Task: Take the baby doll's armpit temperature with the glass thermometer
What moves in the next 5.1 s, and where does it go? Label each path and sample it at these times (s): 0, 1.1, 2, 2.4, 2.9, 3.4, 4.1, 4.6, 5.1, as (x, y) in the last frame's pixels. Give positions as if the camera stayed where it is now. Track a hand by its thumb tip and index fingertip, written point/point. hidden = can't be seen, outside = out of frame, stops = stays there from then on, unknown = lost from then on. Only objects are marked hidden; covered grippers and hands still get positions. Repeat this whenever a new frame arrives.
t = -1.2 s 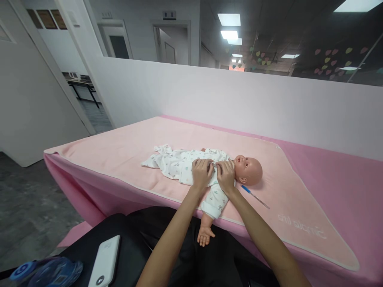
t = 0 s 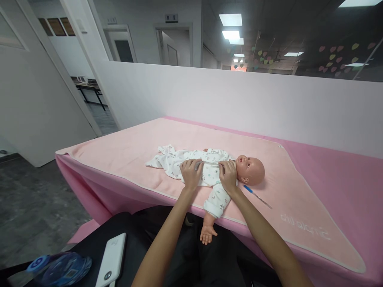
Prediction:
left hand: (202, 162)/(202, 162) (202, 163)/(200, 164) (199, 161)/(199, 165) (200, 164)/(200, 163) (198, 165)/(202, 163) (202, 164)/(202, 161) (195, 163)/(196, 162) (220, 159)/(223, 157) (215, 157)/(216, 159)
right hand: (222, 165)/(217, 166) (221, 165)/(217, 166) (221, 165)/(217, 166) (221, 165)/(217, 166) (221, 166)/(216, 166) (221, 165)/(217, 166) (221, 165)/(216, 166) (264, 201)/(260, 198) (270, 207)/(269, 207)

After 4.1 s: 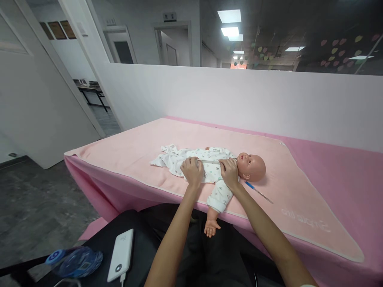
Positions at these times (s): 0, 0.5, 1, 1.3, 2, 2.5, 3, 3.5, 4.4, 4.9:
glass thermometer with blue end: (259, 192) (259, 192) (260, 193) (258, 195) (228, 151) hidden hidden hidden hidden hidden
left hand: (197, 161)/(198, 160) (222, 156)/(224, 155) (217, 155)/(217, 157) (214, 149)/(215, 151) (224, 141)/(227, 142) (226, 145)/(228, 146) (194, 154)/(201, 155) (215, 142)/(218, 142) (219, 149)/(215, 154) (219, 148)/(215, 154)
right hand: (222, 163)/(217, 163) (265, 196)/(261, 194) (270, 202)/(269, 202) (273, 198)/(270, 198) (228, 154)/(229, 156) (237, 148)/(236, 153) (236, 158)/(236, 163) (246, 152)/(242, 156) (267, 152)/(266, 148) (261, 152)/(257, 152)

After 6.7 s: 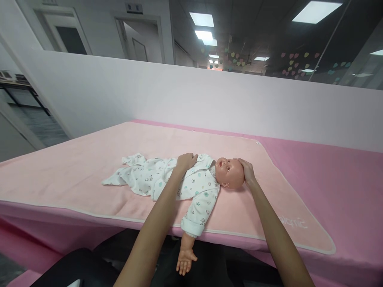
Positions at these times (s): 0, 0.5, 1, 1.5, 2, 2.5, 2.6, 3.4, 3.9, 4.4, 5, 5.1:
left hand: (196, 155)/(193, 162) (196, 156)/(193, 161) (196, 158)/(193, 162) (196, 157)/(194, 162) (197, 157)/(193, 161) (196, 155)/(194, 160) (197, 156)/(194, 160) (212, 170)/(212, 166) (205, 153)/(205, 160) (200, 151)/(200, 159) (211, 163)/(211, 165) (210, 163)/(211, 164)
right hand: (237, 159)/(235, 163) (237, 161)/(234, 161) (238, 161)/(235, 162) (239, 160)/(234, 162) (245, 157)/(240, 158) (237, 159)/(232, 161) (237, 159)/(233, 161) (238, 159)/(232, 163) (206, 164)/(205, 164) unknown

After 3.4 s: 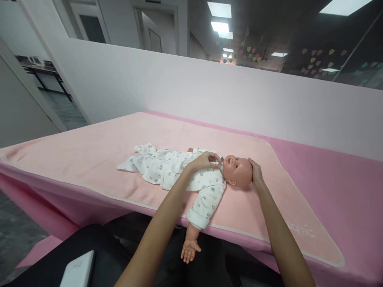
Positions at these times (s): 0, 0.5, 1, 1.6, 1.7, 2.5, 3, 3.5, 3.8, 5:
glass thermometer with blue end: hidden hidden hidden (240, 110) (236, 112) (229, 119) (231, 122) (232, 130) (240, 173) (240, 194)
left hand: (220, 167)/(220, 162) (214, 149)/(214, 156) (210, 146)/(209, 154) (219, 160)/(220, 161) (219, 159)/(220, 161) (218, 158)/(219, 160) stops
right hand: (247, 158)/(240, 161) (215, 160)/(214, 160) unknown

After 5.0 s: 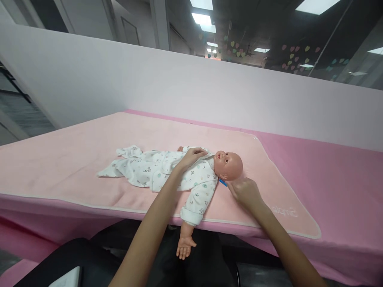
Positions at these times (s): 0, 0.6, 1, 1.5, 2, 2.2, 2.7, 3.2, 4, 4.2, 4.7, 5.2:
left hand: (207, 153)/(207, 155) (201, 152)/(203, 152) (202, 158)/(207, 157) (203, 158)/(206, 157) (203, 159)/(205, 156) (203, 159)/(205, 157) (203, 159)/(205, 157) (204, 160)/(206, 159) (202, 160)/(203, 159) stops
right hand: (226, 181)/(226, 185) (204, 165)/(199, 157) (206, 162)/(201, 156) (205, 162)/(203, 154) (204, 162)/(200, 158) (204, 162)/(199, 161) (205, 161)/(201, 159) (205, 161)/(202, 159) (206, 162)/(201, 161) (206, 162)/(201, 161) (207, 160)/(203, 159) (204, 163)/(202, 158)

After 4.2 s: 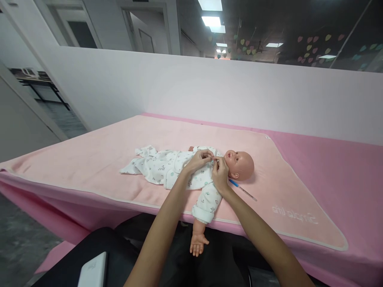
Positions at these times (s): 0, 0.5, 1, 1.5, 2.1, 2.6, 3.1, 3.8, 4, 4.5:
left hand: (212, 159)/(214, 158) (212, 158)/(214, 156) (212, 157)/(214, 157) (199, 167)/(201, 162) (196, 164)/(198, 163) (192, 165)/(198, 163) (198, 166)/(199, 164) stops
right hand: (216, 161)/(212, 160) (217, 160)/(214, 158) (215, 162)/(212, 157) (214, 162)/(211, 158) (201, 164)/(200, 163) (201, 162)/(200, 164) (203, 164)/(199, 163) stops

